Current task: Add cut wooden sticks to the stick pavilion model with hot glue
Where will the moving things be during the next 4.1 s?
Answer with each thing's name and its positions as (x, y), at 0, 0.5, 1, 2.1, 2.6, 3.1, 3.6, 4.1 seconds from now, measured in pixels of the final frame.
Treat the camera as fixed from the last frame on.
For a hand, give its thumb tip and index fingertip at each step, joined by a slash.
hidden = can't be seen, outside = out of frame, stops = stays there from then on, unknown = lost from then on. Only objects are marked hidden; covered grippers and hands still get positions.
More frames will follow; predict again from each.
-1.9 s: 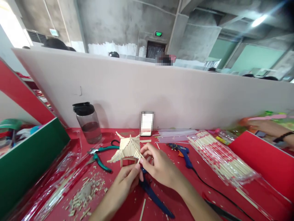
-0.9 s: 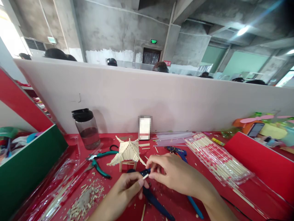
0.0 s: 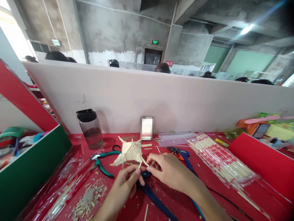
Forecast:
short wooden stick: (140, 165) (141, 169) (140, 172) (143, 175) (142, 175) (143, 174) (143, 178) (142, 175)
dark blue pipe cutter: (151, 193) (151, 193) (150, 190) (158, 194) (158, 193) (158, 191) (155, 190) (166, 188)
left hand: (144, 168)/(147, 173) (144, 173)/(143, 180) (144, 177)/(140, 184) (147, 177)/(145, 186) (146, 178)/(145, 185) (146, 177)/(146, 186) (148, 180)/(147, 189) (145, 177)/(140, 188)
right hand: (148, 168)/(148, 170) (154, 208)/(151, 171) (155, 203)/(153, 177) (165, 210)/(157, 190) (165, 209)/(158, 189) (165, 206)/(157, 188) (165, 204)/(157, 200) (173, 193)/(172, 191)

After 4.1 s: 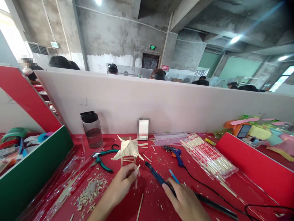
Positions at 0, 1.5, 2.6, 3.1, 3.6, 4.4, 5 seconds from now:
short wooden stick: (138, 168) (137, 158) stops
dark blue pipe cutter: (158, 178) (151, 173) stops
light blue pen: (175, 178) (175, 178) (175, 178) (175, 178) (175, 178) (175, 178) (178, 165)
translucent pen cap: (170, 171) (170, 171) (170, 171) (170, 171) (170, 171) (170, 171) (166, 154)
left hand: (141, 169)/(136, 179) (139, 160)/(140, 166) (140, 159)/(138, 168) (139, 159)/(139, 167) stops
right hand: (164, 183)/(164, 183) (142, 159)/(137, 155) (141, 159)/(137, 155) (144, 156)/(136, 154) (147, 154)/(138, 152) (176, 157)/(177, 159) (169, 158)/(168, 157)

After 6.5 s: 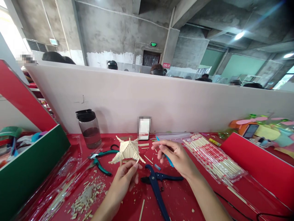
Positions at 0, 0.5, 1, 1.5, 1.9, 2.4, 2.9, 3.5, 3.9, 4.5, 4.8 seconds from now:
short wooden stick: (138, 161) (138, 161) (138, 161) (137, 161) (137, 161) (137, 161) (138, 161) (138, 161) (137, 162) (145, 195) (136, 189)
light blue pen: (165, 153) (164, 144) (153, 159) (151, 160) (151, 160) (152, 160) (154, 157) (165, 157) (164, 164) (165, 209) (178, 199)
translucent pen cap: (158, 167) (158, 167) (158, 167) (158, 167) (158, 167) (158, 167) (158, 167) (158, 167) (154, 178) (148, 197) (144, 208)
left hand: (141, 162)/(141, 170) (141, 162)/(141, 170) (141, 162)/(141, 170) (142, 162)/(140, 171) (141, 162)/(140, 171) (141, 162)/(140, 171) (141, 162)/(141, 170) (140, 162)/(141, 170) (140, 164)/(140, 172) (151, 202)/(148, 206) (140, 198)/(140, 200)
right hand: (159, 145)/(153, 147) (155, 147)/(149, 147) (145, 160)/(143, 158) (144, 162)/(142, 161) (144, 162)/(141, 161) (145, 162)/(141, 161) (147, 159)/(145, 159) (163, 156)/(154, 153) (160, 164)/(158, 164) (149, 209)/(152, 205) (171, 192)/(156, 185)

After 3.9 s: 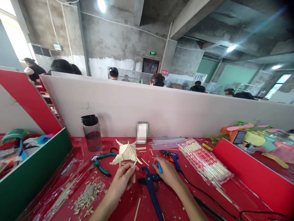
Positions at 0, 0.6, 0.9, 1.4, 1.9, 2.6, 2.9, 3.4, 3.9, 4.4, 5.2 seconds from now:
short wooden stick: (135, 163) (141, 190) (134, 186) (136, 188) (137, 191) (141, 192) (138, 189) (136, 189) (137, 190) (133, 191) (132, 189)
dark blue pipe cutter: (150, 182) (150, 182) (150, 182) (150, 182) (150, 182) (150, 182) (150, 182) (150, 182) (150, 185) (154, 170) (148, 184)
light blue pen: (159, 166) (157, 201) (167, 192) (163, 200) (159, 203) (163, 202) (171, 184) (168, 180) (186, 202) stops
translucent pen cap: (149, 176) (144, 192) (140, 201) (142, 203) (146, 204) hidden hidden hidden hidden hidden hidden
left hand: (138, 165)/(138, 172) (146, 195)/(144, 201) (137, 192)/(138, 196) (140, 196)/(141, 197) (141, 198)/(143, 199) (145, 201)/(147, 205) (141, 196)/(140, 201) (139, 195)/(139, 200) (140, 197)/(140, 196) (136, 199)/(135, 187) (134, 194)/(133, 183)
right hand: (156, 167)/(154, 166) (145, 203)/(147, 200) (164, 187)/(152, 183) (159, 200)/(155, 198) (155, 204)/(147, 199) (154, 196)/(151, 198) (169, 181)/(163, 181) (169, 180)/(163, 180) (149, 200)/(153, 173) (159, 183)/(157, 166) (158, 193)/(154, 192)

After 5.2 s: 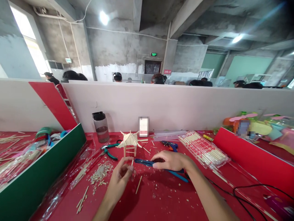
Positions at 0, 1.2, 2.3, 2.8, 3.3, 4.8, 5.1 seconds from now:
short wooden stick: (132, 163) (134, 167) (129, 167) stops
dark blue pipe cutter: (147, 163) (145, 167) (137, 166) (136, 168) stops
left hand: (134, 165)/(133, 160) (138, 169)/(136, 164) (130, 171)/(133, 165) (130, 171)/(132, 167) (129, 171)/(132, 167) (127, 170)/(130, 165) (126, 171)/(130, 165)
right hand: (153, 166)/(151, 167) (149, 171)/(148, 169) (142, 166)/(147, 170) (141, 167)/(146, 172) (141, 167)/(146, 172) (141, 167)/(145, 170) (140, 167)/(145, 168)

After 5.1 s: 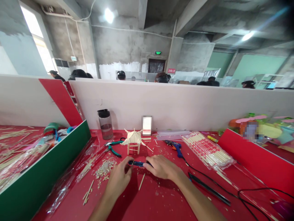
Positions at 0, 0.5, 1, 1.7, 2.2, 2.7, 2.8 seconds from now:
left hand: (130, 168)/(134, 162) (130, 165)/(132, 166) (125, 164)/(128, 167) stops
right hand: (144, 164)/(149, 166) (144, 169)/(150, 165) (137, 171)/(145, 162) (134, 168)/(143, 164) (135, 168)/(144, 163) stops

